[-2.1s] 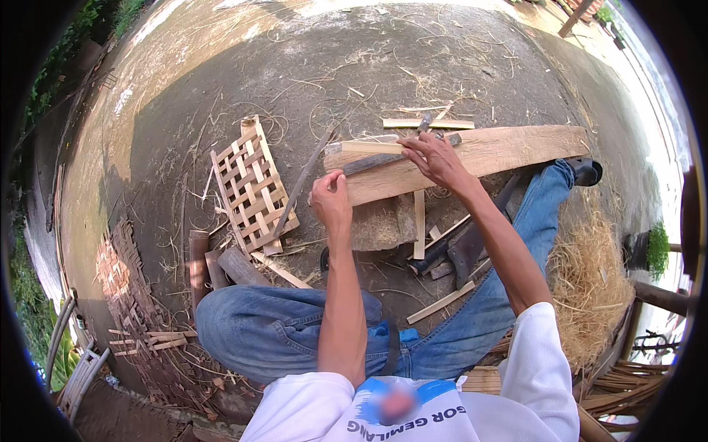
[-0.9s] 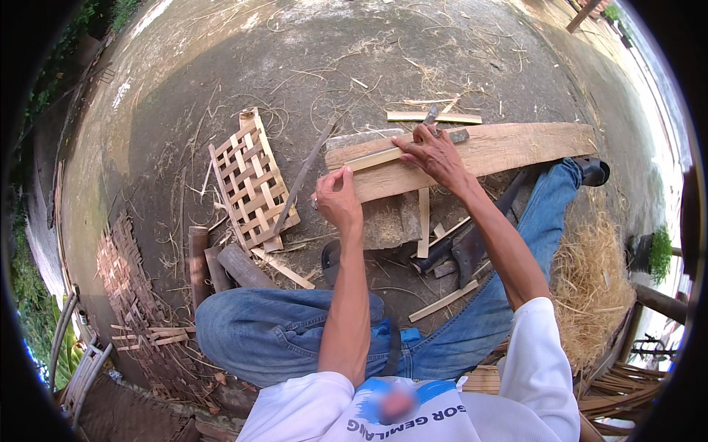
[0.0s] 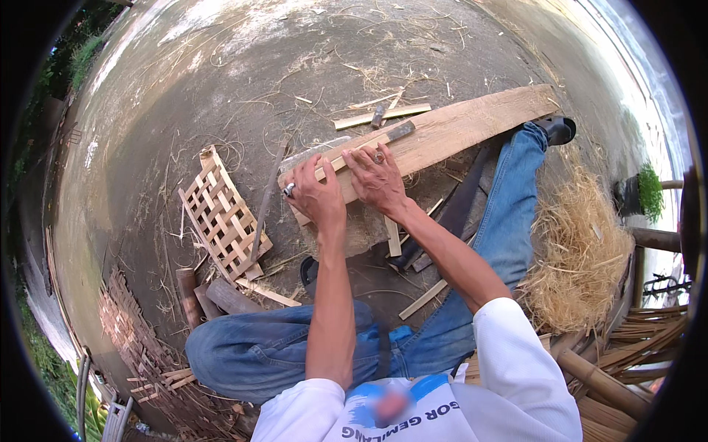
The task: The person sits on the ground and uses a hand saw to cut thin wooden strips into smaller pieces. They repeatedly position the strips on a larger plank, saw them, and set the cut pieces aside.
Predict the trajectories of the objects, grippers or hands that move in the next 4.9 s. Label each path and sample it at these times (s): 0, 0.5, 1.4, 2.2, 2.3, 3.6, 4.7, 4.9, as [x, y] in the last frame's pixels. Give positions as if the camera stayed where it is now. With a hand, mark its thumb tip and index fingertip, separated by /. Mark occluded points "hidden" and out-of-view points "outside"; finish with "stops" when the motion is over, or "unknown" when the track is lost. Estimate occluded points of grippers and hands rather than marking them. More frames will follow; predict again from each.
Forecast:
hand saw: [462, 201] [462, 201] [474, 205] [421, 187] [421, 188] [420, 189] [389, 141] [377, 146]
pale bamboo strip: [348, 158] [349, 160] [337, 159] [341, 165] [341, 166] [344, 161] [375, 218] [375, 218]
dark weathered bamboo strip: [360, 152] [362, 153] [355, 147] [355, 155] [354, 156] [356, 151] [347, 153] [340, 161]
left hand: [323, 163]/[316, 160] [345, 149]/[336, 138] [358, 155]/[350, 135] [357, 160]/[352, 139] [357, 161]/[352, 140] [360, 158]/[353, 137] [358, 156]/[355, 141] [350, 161]/[344, 147]
right hand: [354, 176]/[347, 151] [363, 174]/[355, 153] [452, 239]/[466, 238] [449, 226]/[452, 214] [449, 229]/[452, 217] [437, 227]/[438, 214] [411, 173]/[416, 174] [398, 182]/[400, 177]

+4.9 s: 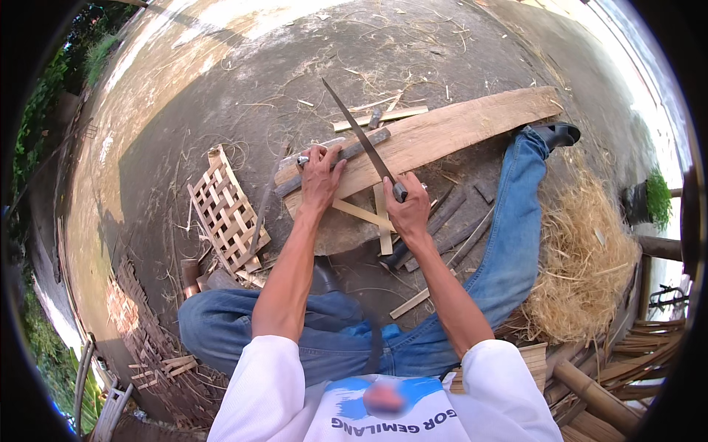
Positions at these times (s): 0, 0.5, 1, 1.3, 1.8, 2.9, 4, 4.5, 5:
hand saw: [367, 146] [373, 165] [384, 184] [369, 154] [388, 194] [374, 172] [381, 170] [368, 150] [384, 152]
left hand: [343, 160]/[338, 147] [328, 133]/[326, 150] [329, 131]/[331, 152] [329, 128]/[329, 146] [331, 132]/[330, 150] stops
right hand: [387, 181]/[390, 176] [395, 202]/[395, 193] [408, 231]/[408, 218] [389, 188]/[391, 179] [413, 244]/[414, 233] [392, 219]/[393, 209] [403, 206]/[405, 200] [393, 187]/[396, 185] [407, 191]/[411, 194]

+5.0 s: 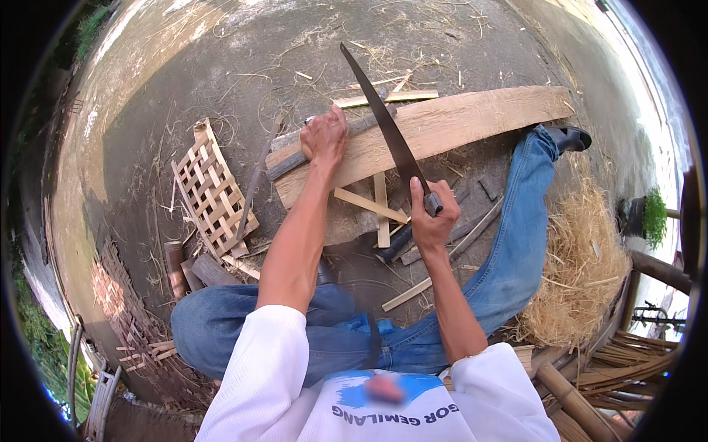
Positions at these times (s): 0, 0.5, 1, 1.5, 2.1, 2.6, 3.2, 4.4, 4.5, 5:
hand saw: [395, 138] [438, 202] [438, 202] [438, 202] [438, 202] [438, 197] [484, 210] [485, 204] [484, 206] [470, 206]
dark weathered bamboo strip: [331, 139] [335, 134] [390, 177] [400, 208] [350, 191] [367, 157] [402, 211] [400, 227] stops
dark weathered bamboo strip: [439, 213] [439, 213] [439, 213] [439, 213] [439, 213] [439, 213] [439, 213] [381, 218] [381, 209] [347, 128]
short bamboo offcut: hidden hidden [450, 165] [471, 174] [459, 216] [464, 201] [464, 201] hidden hidden hidden
left hand: [337, 109]/[334, 134] [362, 131]/[352, 115] [442, 188]/[436, 161] [438, 205]/[430, 190] [396, 182]/[388, 158] [378, 160]/[365, 141] [418, 190]/[410, 174] [358, 221]/[355, 221] [349, 216]/[346, 215] [315, 163]/[305, 144]
right hand: [417, 185]/[420, 189] [411, 231]/[433, 212] [469, 165]/[456, 165] [458, 181]/[461, 190] [470, 213]/[481, 212] [427, 203]/[422, 212] [475, 221]/[468, 228] [479, 219]/[463, 229] [476, 219]/[461, 230] [431, 211]/[447, 201]

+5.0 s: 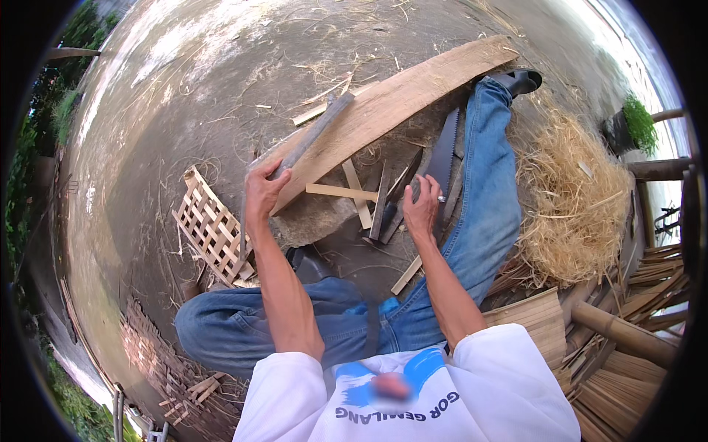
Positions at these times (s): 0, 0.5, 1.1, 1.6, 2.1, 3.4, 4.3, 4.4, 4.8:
pale bamboo strip: [342, 192] [341, 191] [261, 168] [257, 164] [259, 164] [268, 157] [262, 161] stops
dark weathered bamboo strip: [312, 136] [313, 148] stops
left hand: [290, 171]/[279, 158] [289, 183]/[282, 164] [268, 189]/[268, 187] [274, 184]/[272, 187] stops
right hand: [409, 187]/[421, 174] [361, 190]/[362, 186] [318, 158]/[311, 149] [314, 153]/[304, 145] [314, 154]/[304, 148] [303, 171]/[303, 146] [276, 183]/[293, 117] stops

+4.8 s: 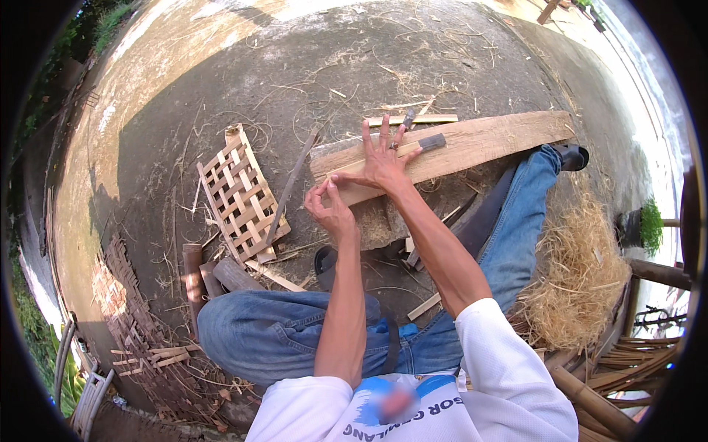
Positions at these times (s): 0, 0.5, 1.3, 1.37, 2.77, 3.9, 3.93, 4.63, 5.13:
left hand: [331, 183]/[327, 182] [334, 183]/[328, 183] [335, 184]/[326, 187] [334, 184]/[326, 187] [335, 180]/[329, 183] [331, 184]/[328, 187] [331, 184]/[329, 188] [383, 143]/[374, 135] [403, 153]/[398, 145]

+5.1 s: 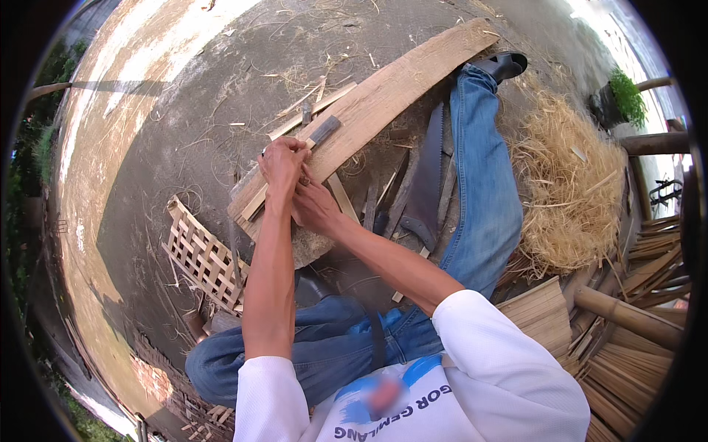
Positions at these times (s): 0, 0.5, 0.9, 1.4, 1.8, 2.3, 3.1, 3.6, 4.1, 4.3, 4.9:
hand saw: [426, 186] [426, 186] [417, 176] [420, 162] [408, 180] [351, 163] [340, 167] [330, 164] [310, 142] [335, 181] [302, 155]
right hand: [289, 201]/[278, 184] [412, 234]/[412, 220] [425, 213]/[421, 200] [426, 189]/[436, 183] [448, 211]/[453, 210] [390, 195]/[393, 180] [387, 201]/[383, 186] [378, 193]/[374, 181] [360, 173]/[356, 162] [386, 209]/[383, 198] [356, 172]/[356, 164]

